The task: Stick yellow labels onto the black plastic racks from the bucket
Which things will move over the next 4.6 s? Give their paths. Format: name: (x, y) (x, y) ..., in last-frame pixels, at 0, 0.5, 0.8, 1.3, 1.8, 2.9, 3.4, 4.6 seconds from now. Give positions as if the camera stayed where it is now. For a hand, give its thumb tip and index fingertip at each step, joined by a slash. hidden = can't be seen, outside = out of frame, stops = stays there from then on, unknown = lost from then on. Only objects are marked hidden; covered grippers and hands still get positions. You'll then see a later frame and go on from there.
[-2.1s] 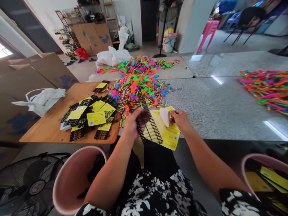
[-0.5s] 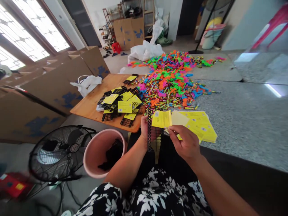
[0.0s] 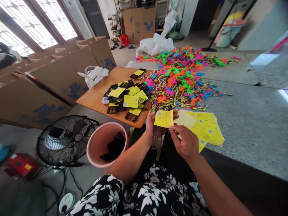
black plastic rack: (158, 128) (158, 128) (160, 126) (160, 125) (164, 125) (135, 108) stops
yellow label: (164, 119) (164, 121) (163, 122) (162, 121) (163, 121) (136, 106) stops
pale yellow backing sheet: (189, 127) (189, 127) (189, 127) (189, 127) (189, 127) (189, 127) (174, 136) (177, 147)
right hand: (171, 131)/(169, 128) (170, 132)/(168, 130) (170, 132)/(168, 130) (169, 133)/(166, 129) (168, 128)/(169, 135) (188, 139)/(185, 133) (191, 148)/(185, 146) (181, 128)/(178, 127)

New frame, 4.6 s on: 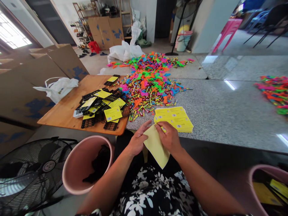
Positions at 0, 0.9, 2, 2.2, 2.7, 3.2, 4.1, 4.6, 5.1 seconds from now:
black plastic rack: hidden hidden hidden hidden hidden (89, 159) (128, 138) (126, 137) (125, 136)
yellow label: (158, 127) (162, 121) hidden hidden hidden (129, 144) (126, 133) (126, 135) (125, 137)
pale yellow backing sheet: (157, 144) (155, 133) (150, 113) stops
left hand: (150, 139)/(151, 122) (147, 132)/(148, 120) (89, 148)/(90, 144) unknown
right hand: (157, 126)/(155, 126) (163, 119)/(164, 122) unknown

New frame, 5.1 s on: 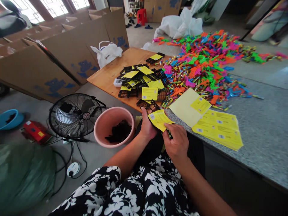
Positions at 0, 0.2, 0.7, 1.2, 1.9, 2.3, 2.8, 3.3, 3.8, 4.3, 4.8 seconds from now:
black plastic rack: (158, 119) (157, 119) (156, 119) (157, 121) (165, 129) (174, 126) (154, 105) (139, 76) stops
yellow label: (160, 120) (159, 120) (158, 120) (156, 121) (161, 137) (172, 128) (156, 100) (139, 74) stops
yellow label: (200, 105) (200, 105) (200, 105) (200, 105) (200, 105) (200, 105) (200, 105) (200, 105) (200, 105) (195, 112) (195, 125)
pale yellow backing sheet: (190, 107) (190, 107) (190, 107) (190, 107) (190, 107) (190, 107) (190, 107) (190, 107) (187, 107) (184, 119) (183, 133)
left hand: (142, 107)/(160, 108) (140, 106)/(158, 107) (141, 106)/(157, 107) (141, 103)/(159, 106) (164, 112)/(175, 126) (166, 129)/(173, 132) (153, 99)/(157, 105) (164, 110)/(163, 106) (174, 107)/(171, 105) (177, 115)/(170, 117) (162, 111)/(166, 105)
right hand: (166, 129)/(163, 124) (165, 129)/(162, 125) (161, 131)/(159, 126) (165, 127)/(170, 120) (172, 129)/(173, 125) (188, 118)/(184, 116) (184, 115)/(185, 114) (183, 118)/(193, 109) (184, 120)/(191, 112) (207, 110)/(203, 110) (202, 120)/(201, 112)

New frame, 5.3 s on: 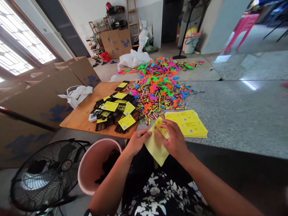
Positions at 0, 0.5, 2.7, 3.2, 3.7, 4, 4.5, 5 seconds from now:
black plastic rack: hidden hidden hidden (117, 159) (104, 158) (117, 153) (121, 154) (128, 151)
yellow label: (160, 128) (157, 128) hidden hidden (153, 138) stops
pale yellow backing sheet: (158, 143) (162, 147) (142, 124) stops
left hand: (152, 133)/(155, 134) (157, 138)/(159, 132) (112, 158)/(108, 154) (120, 157)/(115, 155) (99, 156)/(101, 150) (109, 144)/(113, 139) (112, 138)/(126, 131) (119, 136)/(133, 131)

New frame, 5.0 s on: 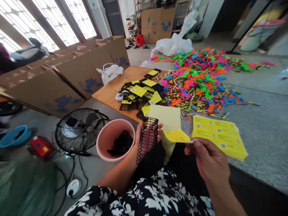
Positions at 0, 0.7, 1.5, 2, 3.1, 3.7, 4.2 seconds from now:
black plastic rack: (147, 138) (160, 139) (163, 145) (163, 145) (163, 144) (161, 142) (167, 142)
yellow label: (177, 136) (184, 133) (165, 137) (164, 137) (162, 138) (161, 137) (166, 138)
left hand: (143, 121)/(157, 121) (157, 125)/(158, 123) (156, 117)/(166, 125) (156, 117)/(166, 125) (154, 117)/(166, 124) (152, 115)/(166, 120) (161, 121)/(169, 122)
right hand: (194, 143)/(192, 140) (202, 142)/(200, 139) (177, 147)/(174, 142) (175, 147)/(173, 143) (173, 147)/(170, 143) (170, 150)/(166, 146) (171, 143)/(166, 146)

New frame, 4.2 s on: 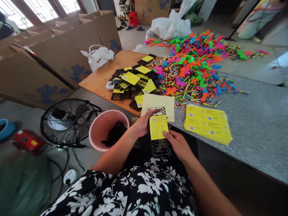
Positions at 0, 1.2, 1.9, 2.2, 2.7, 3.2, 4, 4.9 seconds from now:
black plastic rack: (160, 131) (140, 77) stops
yellow label: (159, 127) (141, 75) stops
pale yellow backing sheet: (158, 107) (159, 109) (167, 111) (152, 124) (165, 134) (162, 134) hidden hidden
sheet of yellow labels: (207, 123) (207, 123) (207, 123) (207, 123) (209, 119) (213, 117) (199, 120) (199, 120)
left hand: (154, 110)/(162, 111) (143, 107)/(142, 106) (151, 112)/(151, 102) (142, 119)/(146, 114) (163, 129)/(162, 127) (171, 131)/(167, 127) (183, 118)/(179, 111) (181, 114)/(181, 106)
right hand: (163, 132)/(159, 134) (185, 124)/(190, 120) (185, 124)/(192, 118) (189, 122)/(189, 121) (203, 121)/(199, 121) (208, 120)/(206, 120) (189, 127)/(188, 128) (188, 129)/(187, 129)

